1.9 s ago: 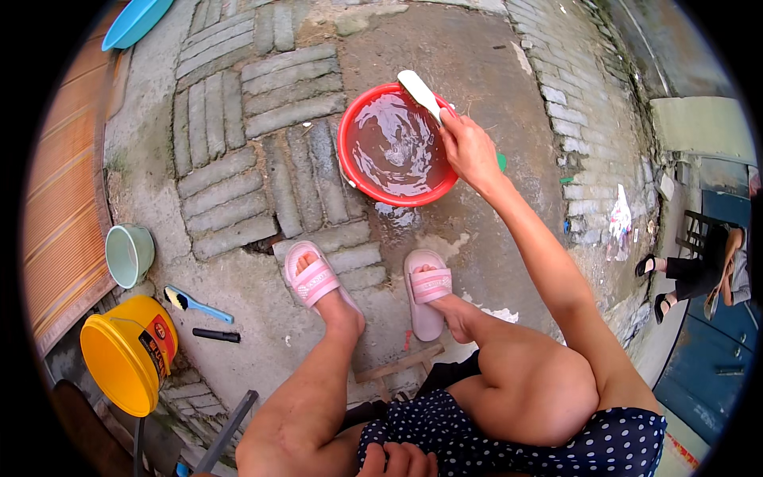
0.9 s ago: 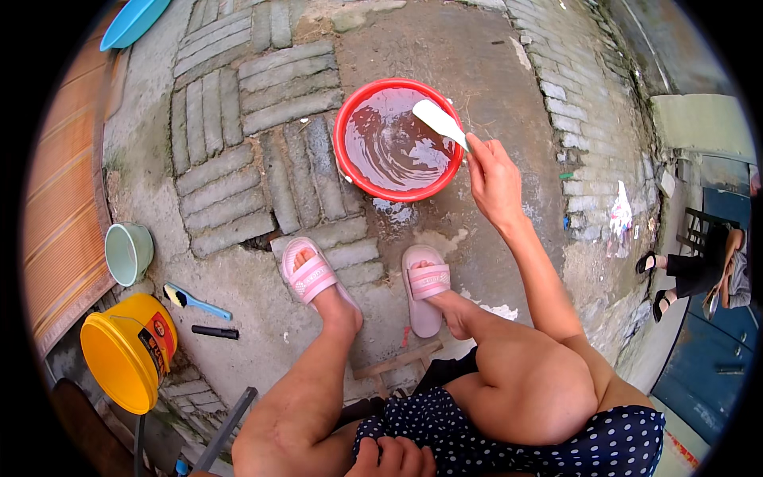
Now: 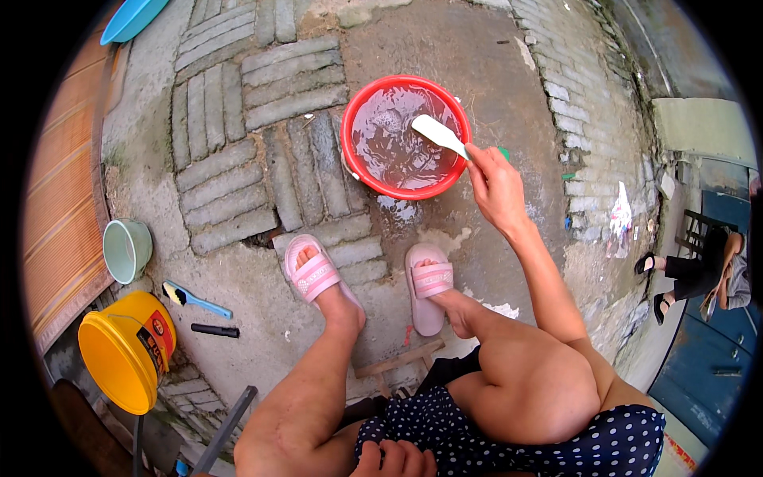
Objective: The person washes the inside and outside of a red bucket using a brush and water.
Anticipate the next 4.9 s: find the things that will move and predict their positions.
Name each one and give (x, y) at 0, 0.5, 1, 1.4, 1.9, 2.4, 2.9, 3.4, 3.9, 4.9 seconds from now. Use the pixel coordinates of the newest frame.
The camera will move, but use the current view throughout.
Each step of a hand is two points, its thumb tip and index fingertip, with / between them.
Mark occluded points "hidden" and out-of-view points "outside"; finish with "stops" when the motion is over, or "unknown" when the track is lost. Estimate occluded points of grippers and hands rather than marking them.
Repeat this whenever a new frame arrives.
white and mint scrub brush: (447, 140) (454, 130) (385, 152) (440, 108) (443, 139) (422, 131) (428, 140) (436, 148) (450, 143) (488, 130)
left hand: (314, 256)/(304, 249) (314, 255)/(303, 249) (316, 255)/(305, 248) (353, 321)/(328, 288) (439, 447)/(421, 417) (267, 453)/(213, 373) (253, 400)/(269, 373) (250, 398)/(260, 374) (194, 369)/(205, 356) (364, 174)/(358, 165)
right hand: (472, 165)/(469, 149) (465, 140)/(473, 142) (399, 159)/(405, 167) (450, 109)/(456, 109) (465, 138)/(463, 145) (456, 137)/(446, 141) (461, 143)/(449, 146) (470, 152)/(456, 159) (481, 151)/(467, 155) (482, 147)/(478, 152)

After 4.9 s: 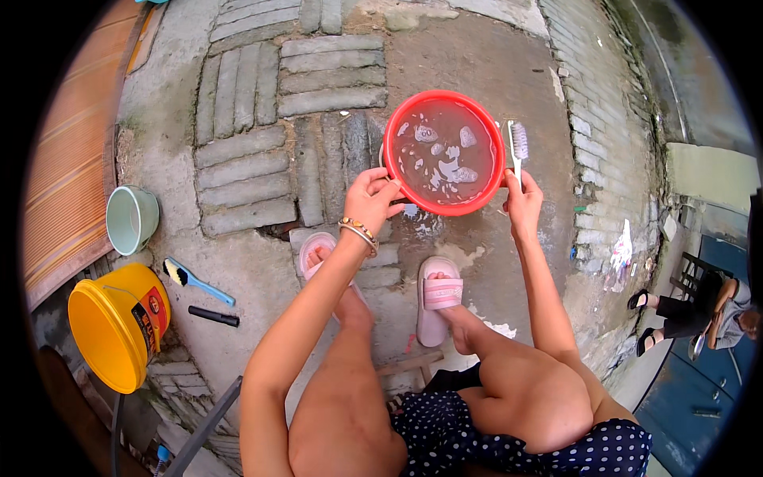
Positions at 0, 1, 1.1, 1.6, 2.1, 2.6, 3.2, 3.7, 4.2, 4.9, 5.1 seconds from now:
red plastic bucket: (444, 153) (428, 156) (424, 158) (382, 156) (344, 161) (329, 186) (326, 200) (348, 200) (341, 191) (446, 196) (459, 200)
white and mint scrub brush: (517, 155) (490, 113) (484, 110) (427, 82) (375, 73) (356, 97) (360, 110) (409, 123) (417, 126) (529, 173) (538, 183)
left hand: (396, 180)/(389, 170) (386, 194)/(376, 175) (381, 202)/(370, 181) (356, 217)/(340, 197) (320, 228)/(311, 209) (303, 257)/(301, 235) (298, 269)/(300, 246) (293, 256)/(302, 236) (269, 220)/(283, 210) (384, 189)/(392, 186) (406, 192)/(410, 190)
right hand: (510, 171)/(505, 174) (482, 141)/(485, 144) (478, 140)/(480, 142) (433, 116)/(438, 118) (388, 105)/(395, 108) (372, 129)/(381, 130) (378, 145)/(384, 146) (407, 162)/(404, 162) (411, 176)/(402, 169) (503, 208)/(501, 199) (511, 214)/(509, 207)

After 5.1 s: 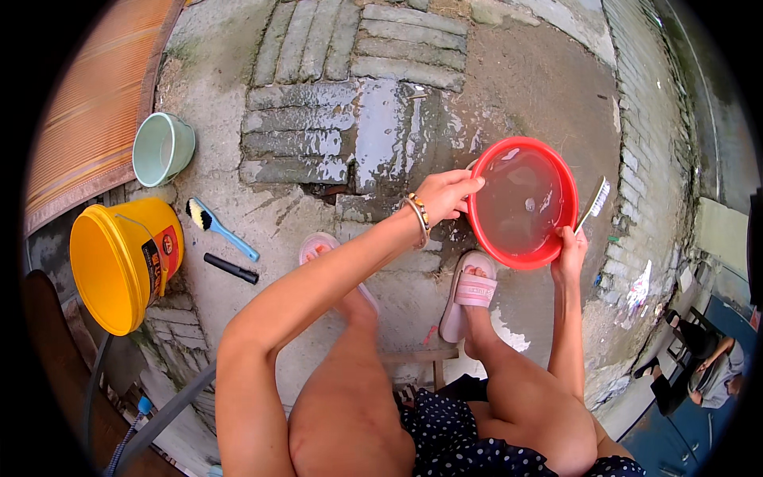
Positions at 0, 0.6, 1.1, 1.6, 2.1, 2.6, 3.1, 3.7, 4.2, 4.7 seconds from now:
red plastic bucket: (522, 203) (521, 207) (533, 215) (521, 212) (518, 214) (516, 213) (522, 212) (547, 205) (549, 195) (552, 192)
white and mint scrub brush: (593, 205) (589, 213) (595, 222) (589, 217) (587, 218) (586, 216) (592, 213) (616, 197) (626, 180) (627, 168)
small pale green bucket: (162, 149) (162, 149) (172, 141) (225, 101) (495, 102) (501, 117) stops
left hand: (481, 182)/(480, 180) (229, 154)/(242, 158) (169, 160)/(173, 162) (206, 135)/(205, 139) (456, 100)/(448, 100) (468, 154)/(452, 155) (475, 207)/(477, 187) (494, 208)/(498, 192) (496, 191)/(499, 182) (498, 185)/(500, 180)
right hand: (562, 228)/(561, 221) (560, 232)/(560, 227) (565, 237)/(564, 232) (559, 236)/(560, 232) (554, 237)/(554, 233) (553, 237)/(552, 234) (559, 235)/(558, 230) (584, 228)/(582, 226) (607, 199)/(598, 206) (613, 190)/(605, 196)

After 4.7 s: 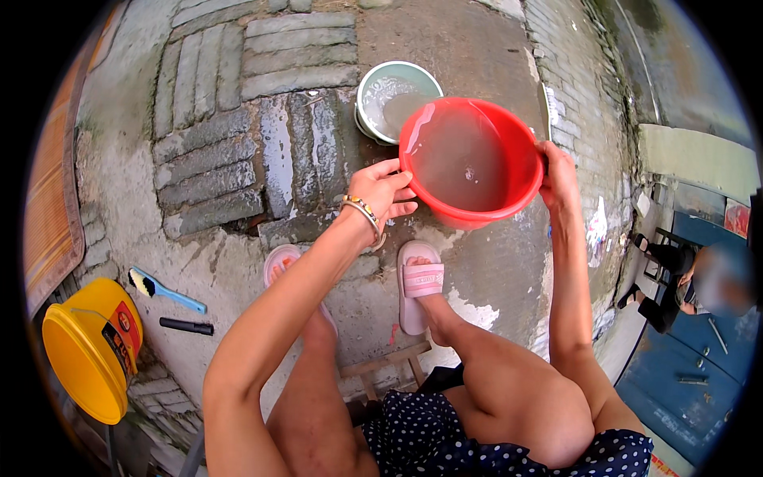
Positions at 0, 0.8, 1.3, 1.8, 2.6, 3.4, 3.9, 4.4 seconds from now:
red plastic bucket: (471, 162) (470, 159) (464, 173) (390, 209) (301, 219) (290, 215) stops
white and mint scrub brush: (550, 116) (546, 106) (548, 142) (478, 139) (306, 115) (262, 120) (257, 124) (238, 130)
left hand: (409, 172)/(411, 165) (406, 169)/(409, 162) (403, 182)/(404, 171) (326, 241)/(321, 232) (279, 269)/(275, 265) (272, 269)/(274, 264) (271, 268)/(272, 262) (278, 265)/(281, 258)
right hand: (539, 142)/(532, 150) (539, 133)/(529, 140) (534, 172)/(530, 184) (469, 184)/(466, 196) (329, 163)/(339, 182) (287, 159)/(302, 175) (288, 162)/(302, 180) (270, 165)/(285, 183)

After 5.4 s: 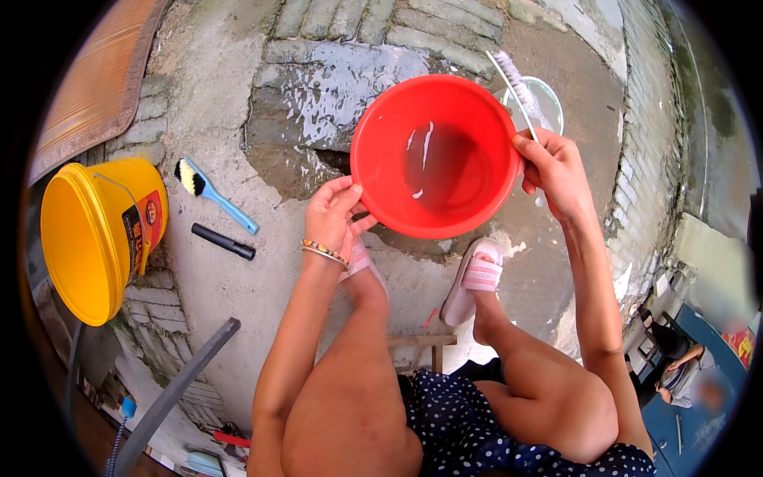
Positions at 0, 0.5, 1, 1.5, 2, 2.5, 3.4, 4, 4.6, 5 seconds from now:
red plastic bucket: (436, 156) (456, 153) (425, 155) (427, 153) (436, 156) (439, 156) (439, 155) (447, 156) stops
white and mint scrub brush: (516, 93) (533, 164) (530, 183) (456, 165) (459, 155) (439, 135) (437, 152) (464, 171) (445, 161) (398, 117)
left hand: (356, 186)/(356, 179) (399, 140)/(397, 127) (358, 146)/(352, 133) (358, 146)/(349, 131) (368, 149)/(358, 134) (371, 148)/(363, 134) (371, 148)/(363, 132) (398, 171)/(395, 171) (419, 204)/(411, 212) (376, 174)/(370, 184)
right hand: (517, 141)/(510, 152) (521, 196)/(510, 196) (528, 210)/(523, 205) (484, 189)/(478, 172) (466, 179)/(465, 174) (461, 165)/(457, 154) (458, 156)/(457, 159) (480, 192)/(464, 185) (442, 192)/(440, 183) (405, 160)/(408, 151)

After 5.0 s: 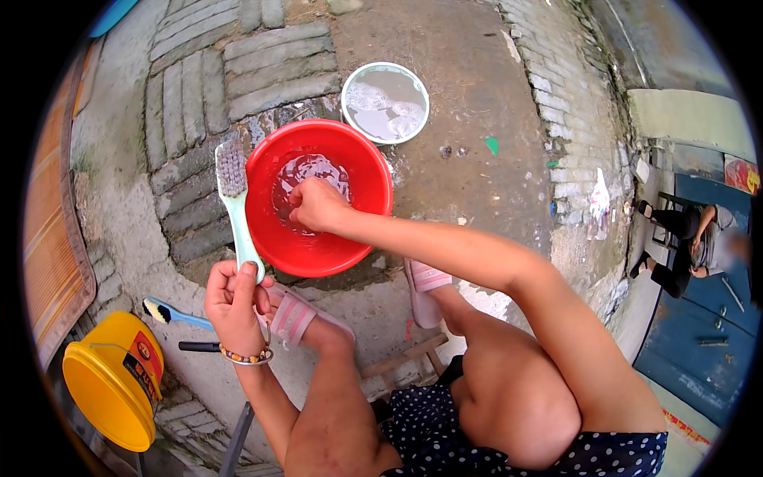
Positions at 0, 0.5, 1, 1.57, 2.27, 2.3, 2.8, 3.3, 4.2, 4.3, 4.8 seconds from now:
white and mint scrub brush: (237, 206) (217, 219) (214, 223) (336, 140) (346, 165) (347, 168) (315, 192) (306, 173) (321, 169) (330, 194) (324, 212)
small brown piece of debris: hidden hidden (282, 203) (238, 237) (178, 291) (173, 300) (206, 382) (203, 373) stops
left hand: (245, 262)/(247, 271) (225, 269)/(231, 277) (229, 266)/(234, 271) (326, 208)/(325, 205) (202, 269)/(214, 263) (186, 287)/(200, 279) (211, 382)/(207, 384) (259, 255)/(256, 242) (267, 231)/(262, 221) (264, 229)/(258, 217) (260, 222)/(258, 211)
right hand: (295, 215)/(297, 204) (296, 216)/(292, 211) (307, 197)/(307, 195) (342, 193)/(337, 197) (363, 190)/(362, 194) (368, 192)/(365, 195) (353, 198)/(352, 189) (334, 193)/(329, 180) (349, 188)/(345, 176) (355, 214)/(354, 206) (353, 209)/(346, 200)

